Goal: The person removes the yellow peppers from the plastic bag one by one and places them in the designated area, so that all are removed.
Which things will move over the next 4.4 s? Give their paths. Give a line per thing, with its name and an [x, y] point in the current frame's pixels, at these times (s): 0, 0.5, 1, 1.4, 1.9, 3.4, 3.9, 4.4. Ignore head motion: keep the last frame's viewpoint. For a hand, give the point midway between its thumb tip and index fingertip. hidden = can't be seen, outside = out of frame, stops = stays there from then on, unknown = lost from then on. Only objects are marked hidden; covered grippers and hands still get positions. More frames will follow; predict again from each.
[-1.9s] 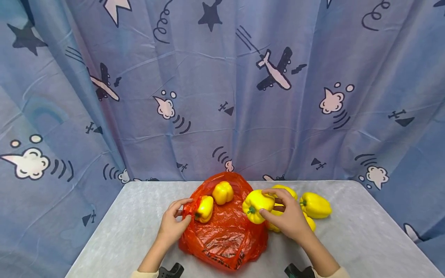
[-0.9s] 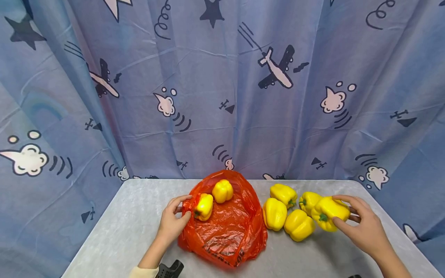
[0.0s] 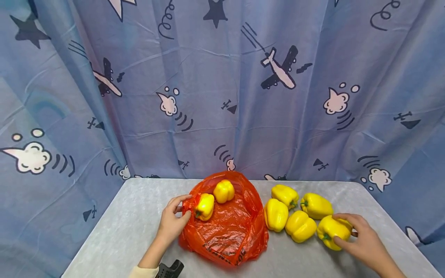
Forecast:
right hand: [338, 226] [336, 229] [331, 222] [309, 203] [270, 186] [231, 188] [233, 190] [236, 193]

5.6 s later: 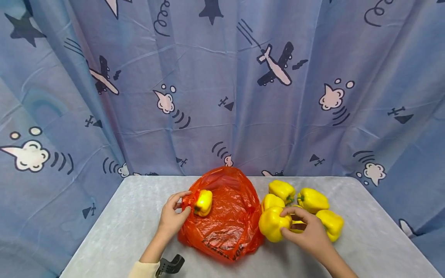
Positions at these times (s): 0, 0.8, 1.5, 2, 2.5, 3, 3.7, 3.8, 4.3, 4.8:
yellow bell pepper: [275, 224] [275, 238] stops
right hand: [288, 221] [286, 236] [286, 234] [278, 215] [239, 197] [215, 194] [210, 198] [210, 198] [210, 199] [221, 198]

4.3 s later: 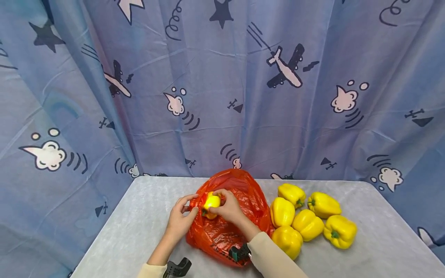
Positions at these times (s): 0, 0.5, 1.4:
yellow bell pepper: [212, 205] [219, 203] [307, 227]
right hand: [219, 201] [229, 200] [318, 225]

